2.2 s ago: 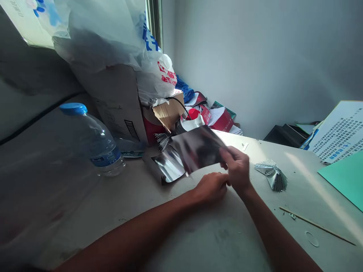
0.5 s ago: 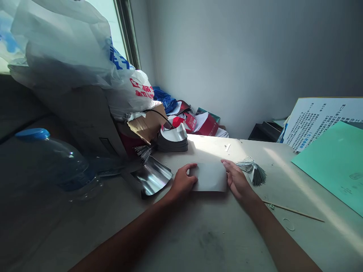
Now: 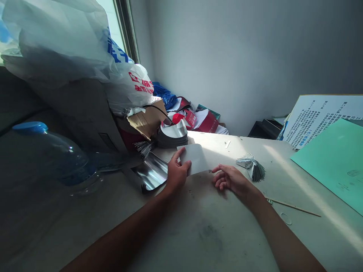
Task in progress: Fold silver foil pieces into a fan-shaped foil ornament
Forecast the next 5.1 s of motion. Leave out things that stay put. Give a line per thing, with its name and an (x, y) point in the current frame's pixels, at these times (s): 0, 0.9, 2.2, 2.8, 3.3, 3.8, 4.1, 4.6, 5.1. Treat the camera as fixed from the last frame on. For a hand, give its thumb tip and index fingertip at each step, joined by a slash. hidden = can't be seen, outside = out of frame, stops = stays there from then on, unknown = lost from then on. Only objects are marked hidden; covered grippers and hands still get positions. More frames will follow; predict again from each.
silver foil sheet with white back: (194, 159) (208, 168) (205, 172) (207, 177) (205, 182) stops
left hand: (192, 161)/(184, 148) (200, 170)/(198, 156) (202, 188)/(212, 181) (204, 188)/(210, 185) (200, 183)/(203, 182) (201, 183)/(205, 185) (202, 182)/(205, 182) (201, 182)/(204, 182) (203, 183)/(205, 183)
right hand: (217, 164)/(213, 170) (220, 166)/(218, 164) (208, 174)/(207, 159) (208, 176)/(203, 170) (205, 179)/(201, 170) (204, 181)/(201, 170) (204, 182)/(201, 171) (207, 184)/(202, 174) (208, 186)/(202, 176)

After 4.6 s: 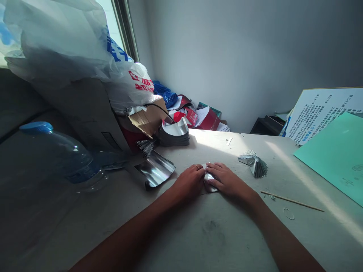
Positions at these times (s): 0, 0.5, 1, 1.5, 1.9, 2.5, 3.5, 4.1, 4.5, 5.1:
left hand: (203, 178)/(207, 179) (206, 179)/(207, 179) (204, 182)/(206, 180) (204, 182)/(207, 181) (205, 183)/(207, 181) (205, 183)/(207, 179) (204, 185)/(206, 180) (205, 188)/(205, 181) stops
right hand: (209, 181)/(204, 171) (210, 182)/(204, 173) (208, 183)/(204, 172) (209, 183)/(204, 173) (209, 184)/(204, 173) (209, 184)/(204, 174) (209, 184)/(204, 174) (209, 184)/(204, 173) (209, 184)/(205, 173) (214, 177)/(211, 178)

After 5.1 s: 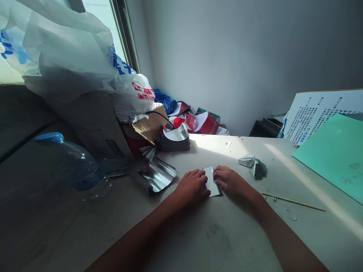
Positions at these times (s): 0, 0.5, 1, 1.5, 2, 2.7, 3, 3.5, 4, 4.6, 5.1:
left hand: (208, 193)/(206, 186) (206, 189)/(206, 186) (206, 190)/(207, 185) (206, 189)/(209, 184) (204, 191)/(205, 177) unknown
right hand: (216, 180)/(213, 181) (216, 181)/(213, 182) (221, 182)/(215, 184) (219, 181)/(214, 180) (212, 183)/(207, 177) (208, 185)/(204, 172) (208, 186)/(204, 172) (207, 186)/(204, 172) (209, 186)/(204, 172) (213, 180)/(209, 180) (218, 181)/(216, 182)

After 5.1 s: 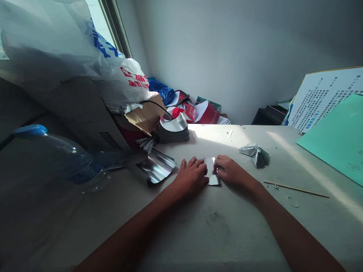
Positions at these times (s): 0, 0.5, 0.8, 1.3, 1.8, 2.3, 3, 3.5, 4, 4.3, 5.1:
silver foil sheet with white back: (212, 172) (211, 171) (211, 171) (211, 171) (212, 171) (212, 172) (211, 172) (208, 168) stops
left hand: (207, 180)/(205, 176) (206, 179)/(206, 177) (206, 179)/(206, 177) (206, 179)/(205, 177) (206, 179)/(206, 177) (205, 179)/(205, 177) (206, 179)/(206, 177) (204, 174)/(203, 163) (204, 175)/(201, 167) (195, 168)/(199, 168) (199, 167)/(200, 167)
right hand: (217, 171)/(216, 173) (218, 170)/(217, 172) (218, 170)/(215, 170) (218, 173)/(211, 166) (218, 178)/(211, 159) (219, 185)/(211, 160) (216, 186)/(210, 165) (208, 176)/(211, 166) (218, 165)/(220, 168) (216, 164)/(215, 159) (217, 172)/(216, 171)

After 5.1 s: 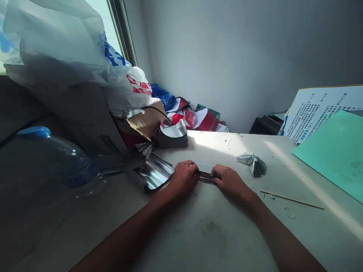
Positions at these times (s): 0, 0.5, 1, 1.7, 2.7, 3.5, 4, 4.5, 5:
left hand: (197, 174)/(198, 174) (192, 176)/(198, 175) (189, 177)/(198, 177) (190, 177)/(197, 179) (194, 177)/(196, 179) (195, 178)/(197, 179) stops

